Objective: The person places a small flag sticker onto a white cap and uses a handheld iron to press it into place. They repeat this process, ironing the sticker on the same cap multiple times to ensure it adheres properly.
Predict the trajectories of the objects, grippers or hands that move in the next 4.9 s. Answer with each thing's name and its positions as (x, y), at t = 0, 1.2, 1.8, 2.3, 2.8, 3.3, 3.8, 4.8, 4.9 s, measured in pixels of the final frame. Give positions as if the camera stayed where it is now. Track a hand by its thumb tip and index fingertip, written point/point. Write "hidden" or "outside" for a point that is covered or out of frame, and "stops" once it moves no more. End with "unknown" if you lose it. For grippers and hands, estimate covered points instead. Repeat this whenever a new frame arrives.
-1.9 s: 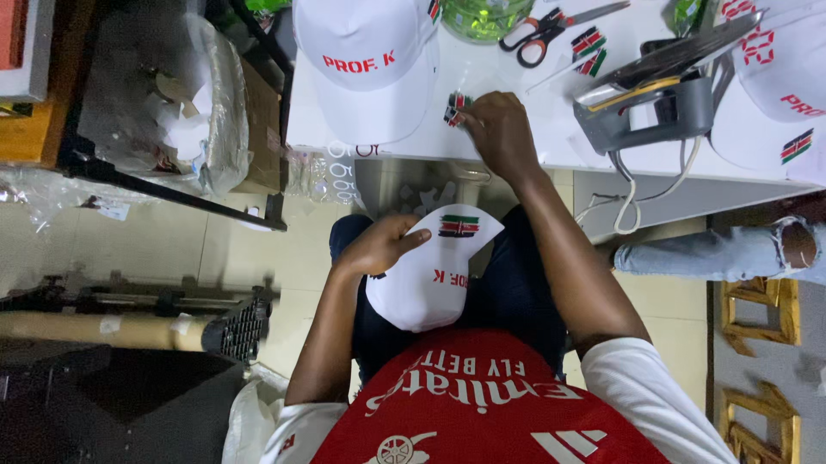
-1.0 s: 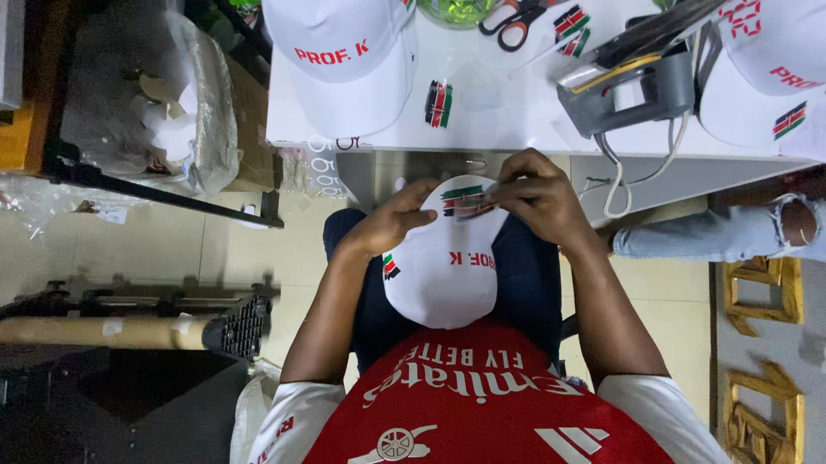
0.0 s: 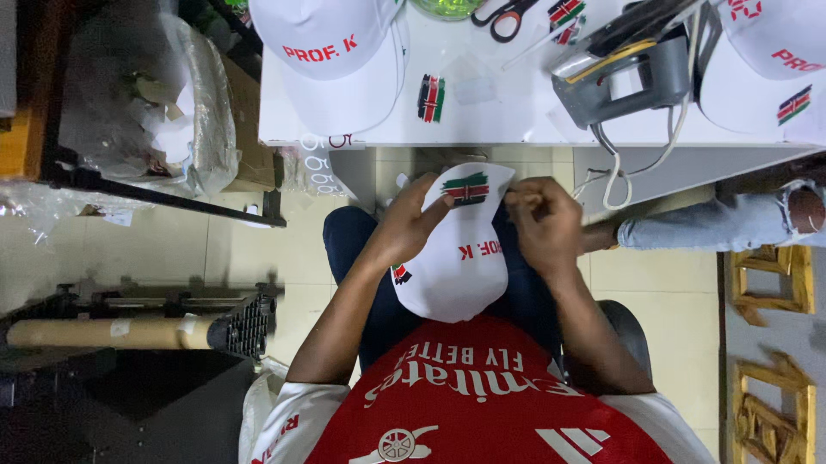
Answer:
white cap with red lettering and flags: (452, 249) (481, 238) (481, 241) (481, 242) (479, 243) (477, 247) (470, 252) stops
small Kenyan flag sticker: (466, 189) (486, 181) (488, 182) (488, 182) (486, 183) (483, 181) (480, 190) stops
left hand: (451, 194)/(463, 184) (472, 190)/(481, 173) (478, 190)/(482, 180) (473, 191)/(484, 182) (472, 193)/(481, 182) (471, 193)/(482, 173) (466, 199)/(481, 171) stops
right hand: (514, 194)/(516, 189) (509, 180)/(513, 175) (510, 177)/(515, 175) (509, 176)/(515, 174) (509, 179)/(514, 177) (506, 179)/(517, 179) (502, 186)/(516, 169) (501, 192)/(519, 186) (499, 191)/(516, 186)

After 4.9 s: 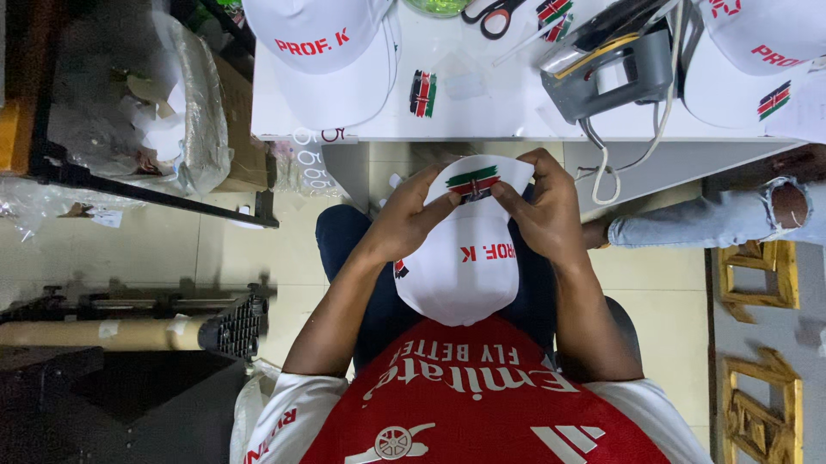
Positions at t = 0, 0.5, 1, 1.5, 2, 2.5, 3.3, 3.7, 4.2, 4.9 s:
white cap with red lettering and flags: (460, 245) (454, 242) (450, 224) (480, 222) (476, 218) (460, 221) (454, 226) (463, 225) (467, 225) (461, 236)
small Kenyan flag sticker: (474, 184) (473, 182) (462, 160) (464, 155) (480, 155) (472, 163) (464, 171) (466, 163) (477, 161) (475, 170)
grey electric iron: (612, 63) (612, 63) (612, 63) (622, 46) (559, 156) (549, 183) (542, 178) (576, 171) (563, 175) (544, 182)
left hand: (458, 188)/(476, 160) (455, 189)/(472, 166) (451, 166)/(456, 154) (454, 166)/(460, 161) (471, 160)/(481, 158) (464, 164)/(468, 160) (464, 168)/(469, 178) (452, 171)/(460, 149) (467, 171)/(477, 149) (478, 212)/(484, 167)
right hand: (492, 181)/(509, 177) (495, 188)/(503, 172) (614, 111)/(656, 120) (631, 46)/(645, 31) (555, 152)/(578, 127) (554, 197)/(566, 174) (561, 198)/(568, 181) (586, 192)/(624, 173) (586, 203)/(585, 173) (566, 204)/(564, 183)

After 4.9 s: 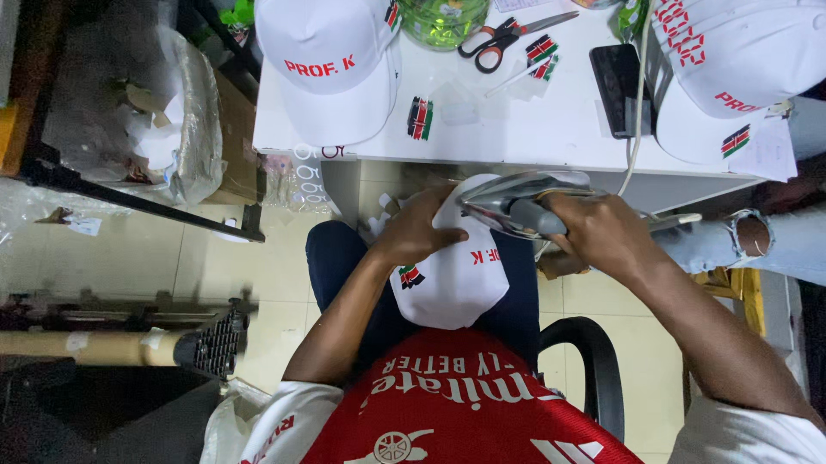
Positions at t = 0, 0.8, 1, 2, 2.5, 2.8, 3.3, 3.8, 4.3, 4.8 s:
white cap with red lettering and flags: (452, 255) (450, 256) (450, 256) (458, 257) (457, 259) (456, 258) (449, 263) (450, 259) (448, 254) (457, 233)
grey electric iron: (529, 208) (527, 207) (536, 210) (530, 210) (533, 208) (532, 209) (532, 214) (528, 211) (531, 207) (557, 209)
left hand: (468, 233)/(475, 191) (467, 230)/(476, 194) (461, 231)/(467, 193) (472, 232)/(481, 202) (473, 235)/(481, 207) (470, 234)/(479, 206) (466, 239)/(470, 205) (469, 233)/(476, 199) (463, 232)/(463, 191) (453, 220)/(463, 189)
right hand: (549, 229)/(547, 209) (551, 236)/(552, 215) (553, 233)/(554, 216) (552, 238)/(549, 217) (559, 228)/(555, 208) (549, 233)/(550, 214) (557, 236)/(551, 215) (549, 231)/(548, 217) (555, 227)/(553, 212) (571, 231)/(594, 214)

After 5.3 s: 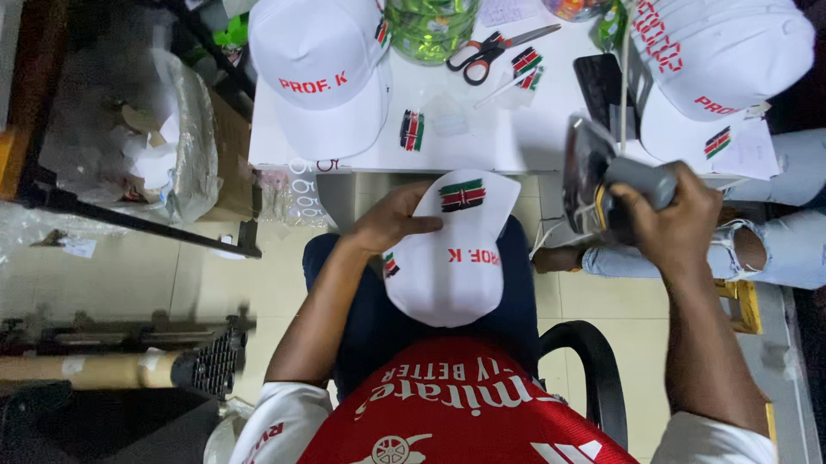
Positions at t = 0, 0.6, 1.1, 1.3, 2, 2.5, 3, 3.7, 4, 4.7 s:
white cap with red lettering and flags: (448, 251) (445, 245) (443, 237) (448, 237) (445, 177) (416, 173) stops
small Kenyan flag sticker: (462, 196) (475, 187) (487, 187) (496, 188) (508, 157) (476, 145) stops
grey electric iron: (613, 186) (607, 101) (595, 101) (595, 101) (595, 101) (595, 101) (596, 99) (533, 191) (527, 193) (533, 199)
left hand: (444, 225)/(462, 187) (455, 210)/(473, 179) (465, 208)/(485, 186) (472, 209)/(494, 186) (408, 280)/(411, 280) (457, 186)/(464, 219) (466, 184)/(482, 215) (460, 202)/(446, 193) (466, 204)/(447, 190) (478, 198)/(456, 180)
right hand: (616, 183)/(657, 194) (632, 96)/(634, 104) (612, 142)/(641, 122) (568, 189)/(566, 173) (515, 190)/(504, 193) (487, 189)/(489, 202) (600, 104)/(618, 98) (519, 171)/(515, 150) (511, 173)/(510, 153) (516, 179)/(518, 160)

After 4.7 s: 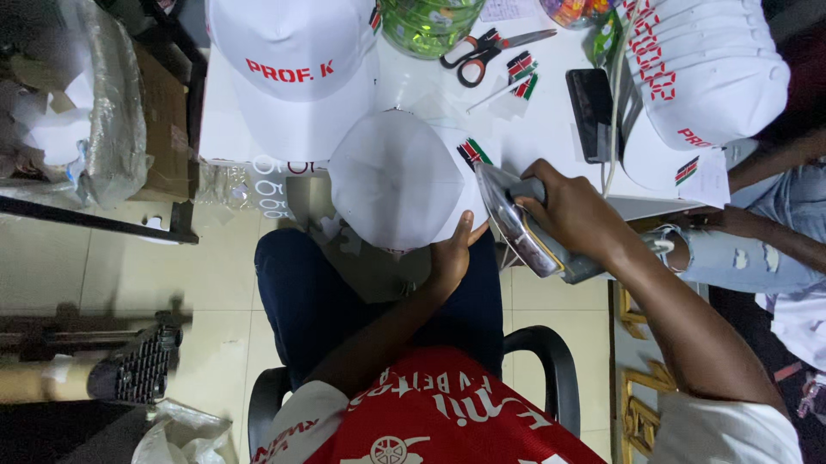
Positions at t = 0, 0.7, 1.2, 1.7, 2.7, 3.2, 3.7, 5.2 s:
grey electric iron: (532, 220) (536, 228) (527, 214) (526, 199) (526, 199) (526, 204) (518, 205) (530, 203)
left hand: (472, 212)/(444, 187) (469, 196)/(460, 192) (470, 209)/(461, 204) (477, 210)/(470, 195) (475, 211)/(461, 194) (478, 210)/(468, 191) (482, 211)/(479, 199) (484, 211)/(475, 192)
right hand: (523, 202)/(524, 180) (522, 207)/(528, 185) (517, 189)/(522, 168) (515, 170)/(520, 149) (517, 169)/(518, 144) (524, 180)/(518, 153) (513, 176)/(505, 144) (520, 175)/(520, 145)

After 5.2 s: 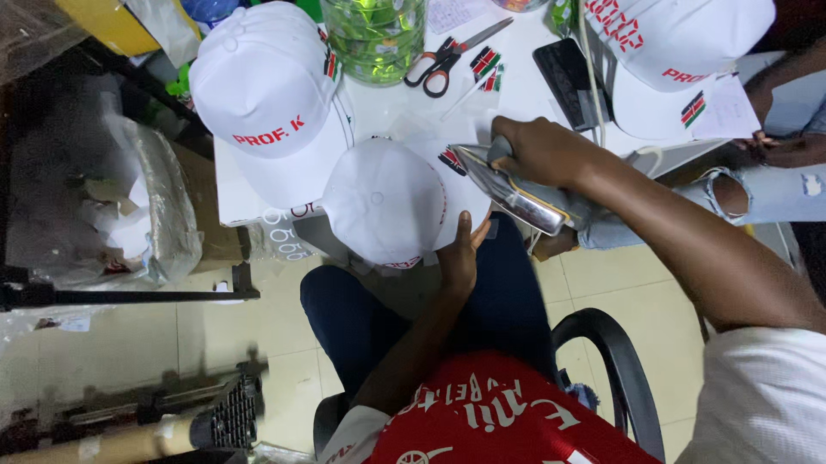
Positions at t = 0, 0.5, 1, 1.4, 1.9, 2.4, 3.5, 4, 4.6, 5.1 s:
grey electric iron: (520, 188) (515, 187) (527, 195) (532, 202) (526, 208) (531, 211) (523, 194) (523, 195) (518, 199) (512, 197)
right hand: (495, 164)/(491, 136) (491, 160)/(484, 132) (506, 169)/(496, 144) (513, 181)/(504, 155) (507, 191)/(498, 165) (515, 192)/(513, 168) (502, 168)/(496, 142) (506, 171)/(498, 149) (497, 174)/(484, 150) (490, 175)/(478, 147)

